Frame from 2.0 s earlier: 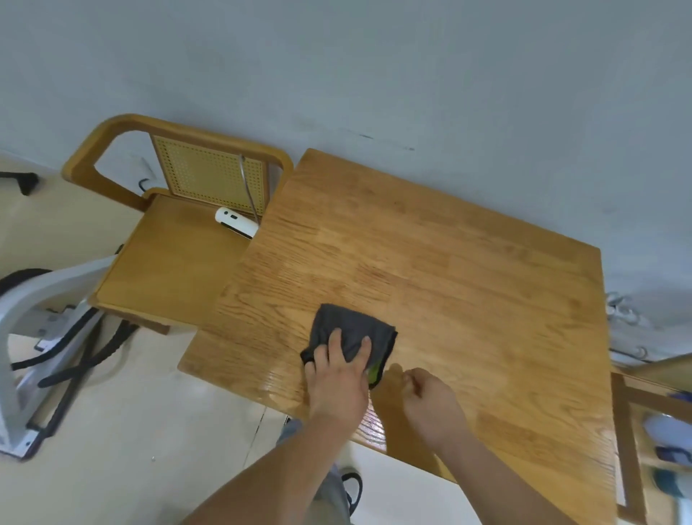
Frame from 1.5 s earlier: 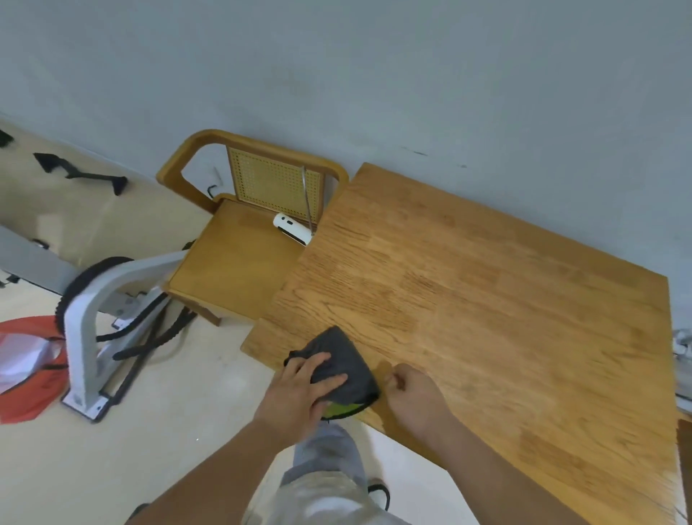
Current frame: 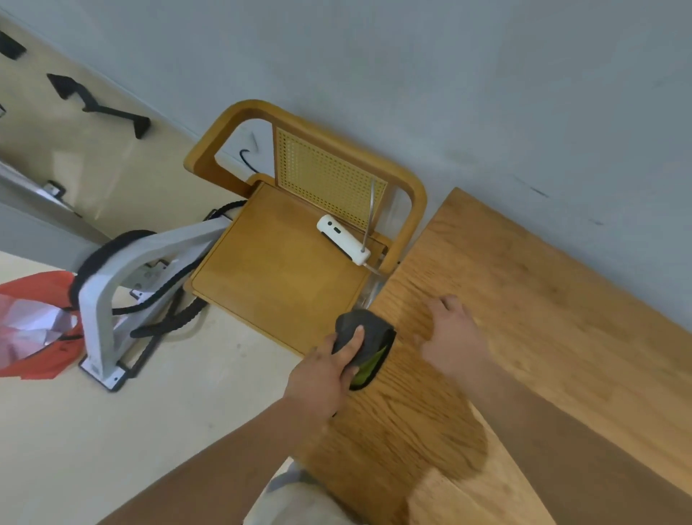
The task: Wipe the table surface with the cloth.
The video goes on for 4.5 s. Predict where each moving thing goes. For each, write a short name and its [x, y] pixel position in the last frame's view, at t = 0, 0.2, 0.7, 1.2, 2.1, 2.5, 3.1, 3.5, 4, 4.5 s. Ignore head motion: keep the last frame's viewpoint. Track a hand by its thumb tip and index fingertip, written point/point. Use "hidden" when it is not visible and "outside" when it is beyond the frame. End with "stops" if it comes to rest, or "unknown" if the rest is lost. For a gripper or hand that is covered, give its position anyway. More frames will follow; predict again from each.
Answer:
dark gray and green cloth: [363, 345] [397, 298] [454, 215] [473, 204] [535, 251] [459, 211] [525, 282] [513, 244] [622, 300] [509, 235]
left hand: [355, 361]/[358, 323] [389, 314]/[397, 278] [449, 223]/[460, 196] [473, 196]/[479, 193] [527, 248]/[539, 243] [469, 201]/[459, 206] [530, 321]/[541, 290] [516, 271]/[524, 239] [627, 303]/[617, 298] [531, 244]/[521, 235]
right hand: [413, 333]/[424, 297] [445, 323]/[473, 277] [474, 318]/[494, 242] [473, 321]/[493, 245] [461, 328]/[481, 255] [463, 327]/[483, 252] [572, 315]/[589, 281] [576, 358]/[603, 296] [575, 361]/[594, 303] [577, 360]/[603, 296]

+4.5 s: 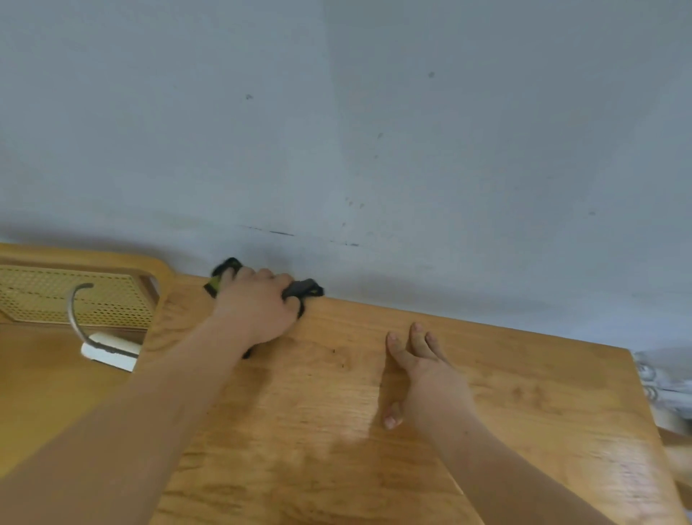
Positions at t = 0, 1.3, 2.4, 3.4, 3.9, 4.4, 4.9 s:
dark gray and green cloth: [270, 292] [557, 342] outside outside outside outside outside
left hand: [293, 295]/[291, 283] [567, 354]/[570, 324] outside outside outside outside outside
right hand: [389, 418]/[391, 322] [616, 468]/[614, 372] outside outside outside outside outside

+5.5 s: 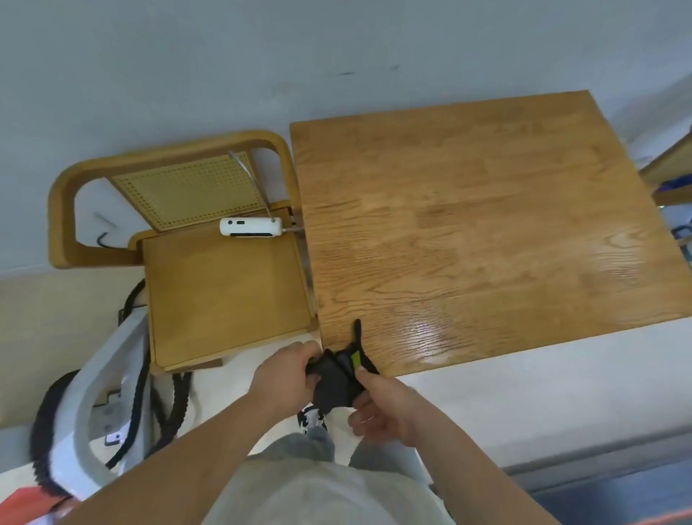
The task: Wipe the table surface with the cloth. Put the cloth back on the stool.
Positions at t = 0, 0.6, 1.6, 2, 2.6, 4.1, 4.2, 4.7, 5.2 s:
dark gray and green cloth: [341, 377] [339, 324] [323, 239] [321, 373] outside outside outside outside outside
left hand: [315, 374]/[317, 364] [322, 314]/[327, 321] [312, 240]/[302, 248] [306, 355]/[308, 374] outside outside outside outside outside
right hand: [358, 367]/[352, 407] [361, 270]/[358, 240] [372, 265]/[346, 207] [344, 258]/[342, 221] outside outside outside outside outside

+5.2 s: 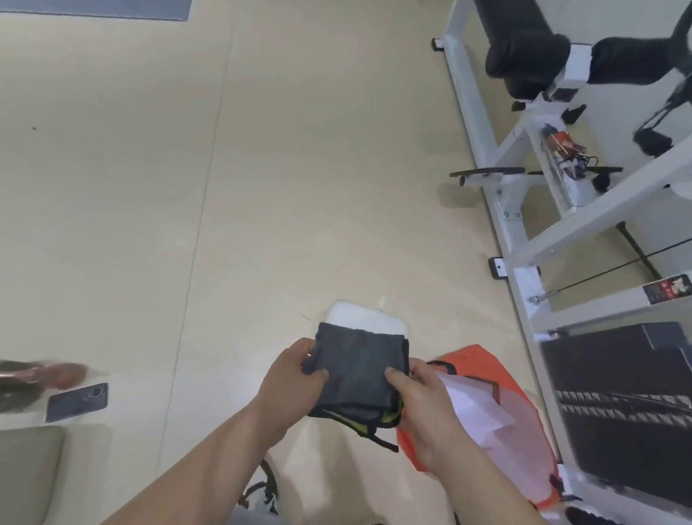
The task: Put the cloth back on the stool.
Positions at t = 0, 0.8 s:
dark gray and green cloth: [358, 373] [363, 347]
left hand: [319, 373]/[324, 367] [345, 337]/[347, 328]
right hand: [386, 375]/[386, 367] [382, 340]/[388, 334]

